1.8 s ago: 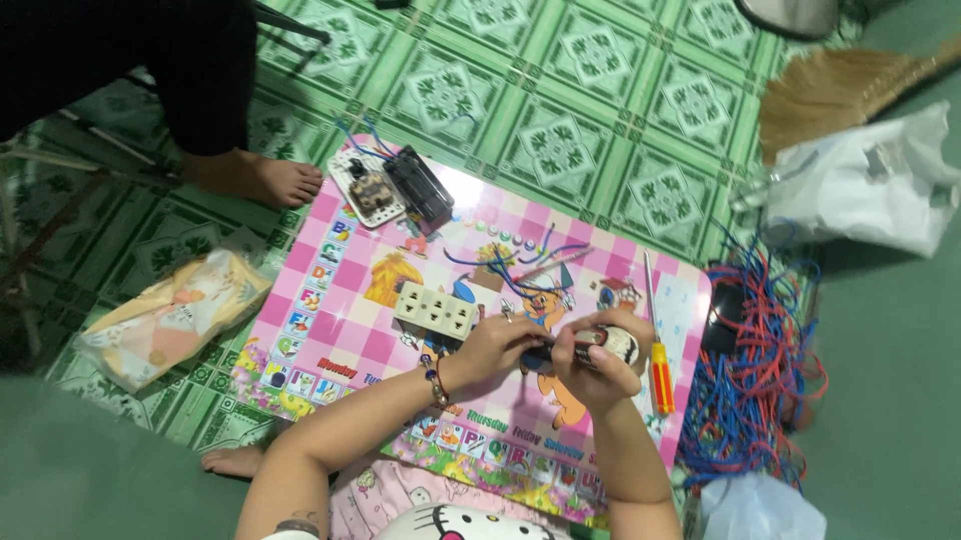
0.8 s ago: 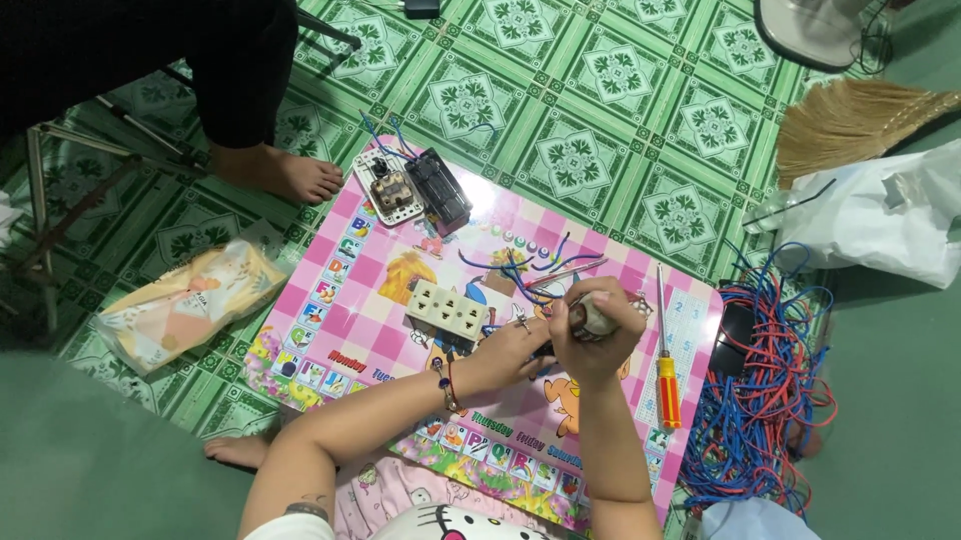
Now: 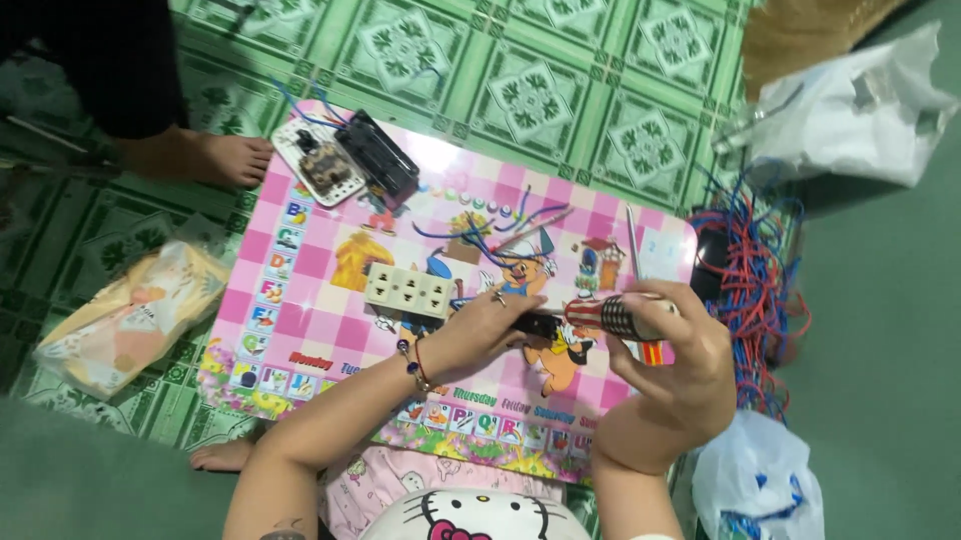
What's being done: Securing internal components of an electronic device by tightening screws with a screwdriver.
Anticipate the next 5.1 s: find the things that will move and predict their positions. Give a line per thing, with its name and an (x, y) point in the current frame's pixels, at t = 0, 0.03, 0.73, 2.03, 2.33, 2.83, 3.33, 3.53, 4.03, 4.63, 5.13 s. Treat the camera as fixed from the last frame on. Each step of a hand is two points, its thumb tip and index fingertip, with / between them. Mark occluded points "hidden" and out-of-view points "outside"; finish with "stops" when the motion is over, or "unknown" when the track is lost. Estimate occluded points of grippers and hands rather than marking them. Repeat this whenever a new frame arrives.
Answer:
screwdriver with stars-and-stripes handle: (592, 314) (593, 315) (596, 323) (590, 325) (590, 323) (587, 323) (588, 323) (587, 322) (584, 324) (601, 330) (657, 296)
left hand: (527, 334)/(542, 300) (527, 335)/(542, 298) (529, 341)/(543, 296) (509, 328)/(502, 323) (511, 324)/(502, 318) (502, 319)/(494, 314) (504, 325)/(496, 317) (503, 323)/(496, 318) (507, 324)/(500, 320) (512, 329)/(499, 328) (512, 332)/(499, 329)
right hand: (604, 330)/(631, 299) (610, 331)/(629, 304) (582, 351)/(629, 328) (594, 341)/(639, 317) (594, 341)/(637, 315) (591, 338)/(638, 317) (591, 339)/(637, 319) (588, 341)/(636, 321) (585, 343)/(631, 323) (608, 348)/(663, 332) (657, 311)/(708, 332)

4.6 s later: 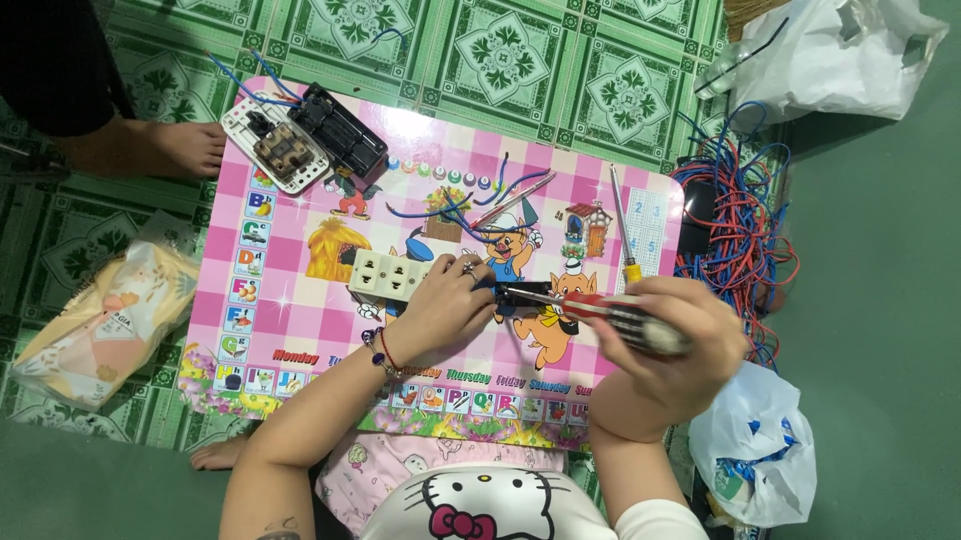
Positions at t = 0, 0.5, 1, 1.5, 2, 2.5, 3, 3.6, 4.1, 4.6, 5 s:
screwdriver with stars-and-stripes handle: (589, 307) (643, 263) (588, 276) (582, 271) stops
right hand: (596, 323)/(652, 305) (644, 278)/(696, 296) (573, 315)/(584, 311) (557, 328)/(571, 304) (517, 311)/(511, 278) (519, 307)/(514, 283) (515, 310)/(515, 285) (519, 306)/(512, 291) (515, 309)/(518, 282) (516, 306)/(513, 291) (518, 304)/(521, 278)

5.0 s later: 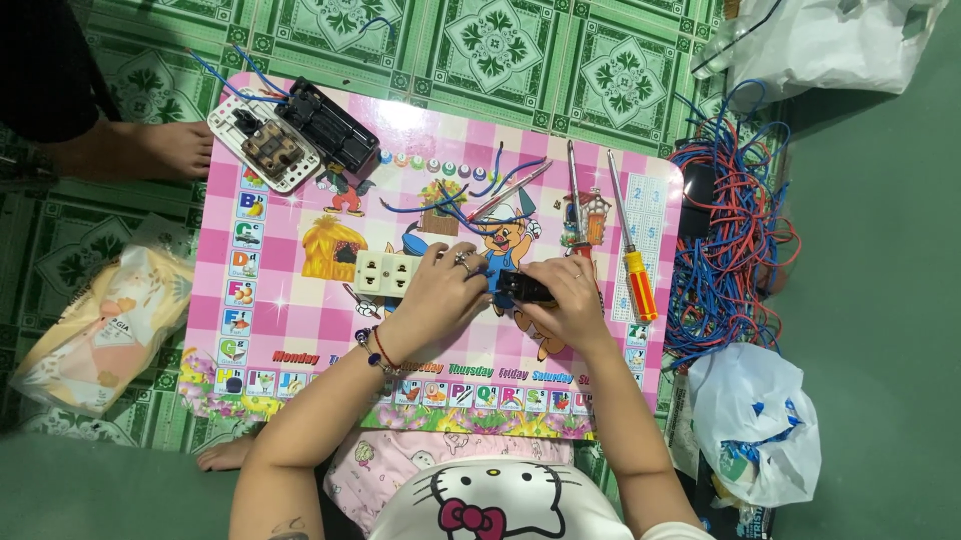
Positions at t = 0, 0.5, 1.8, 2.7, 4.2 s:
left hand: (493, 296)/(480, 289) (494, 287)/(497, 286) (494, 280)/(491, 277) (498, 286)/(492, 280) (501, 277)/(499, 273)

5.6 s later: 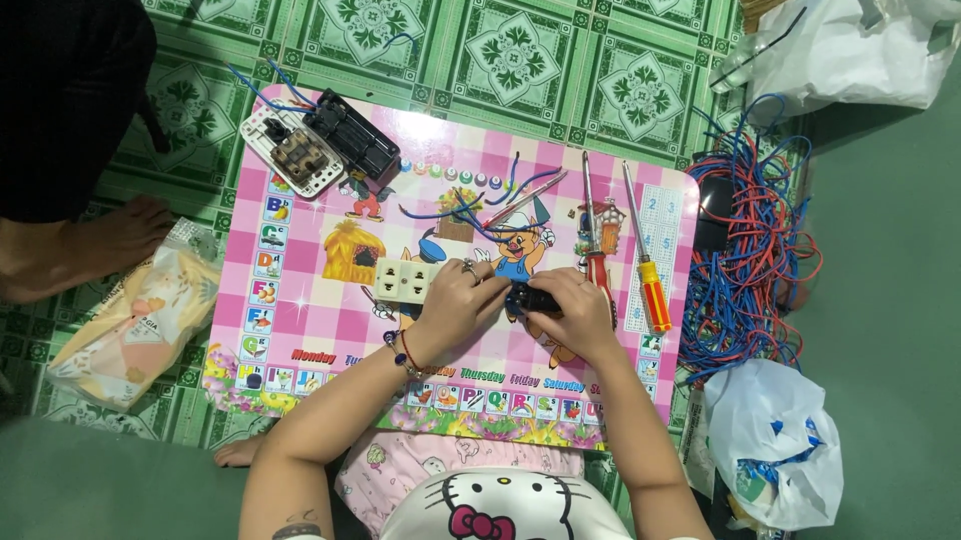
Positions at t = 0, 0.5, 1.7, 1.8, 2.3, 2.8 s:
left hand: (510, 286)/(508, 285) (506, 283)/(505, 280) (501, 286)/(502, 289) (500, 287)/(501, 290) (490, 308)/(484, 301) (496, 307)/(492, 301)

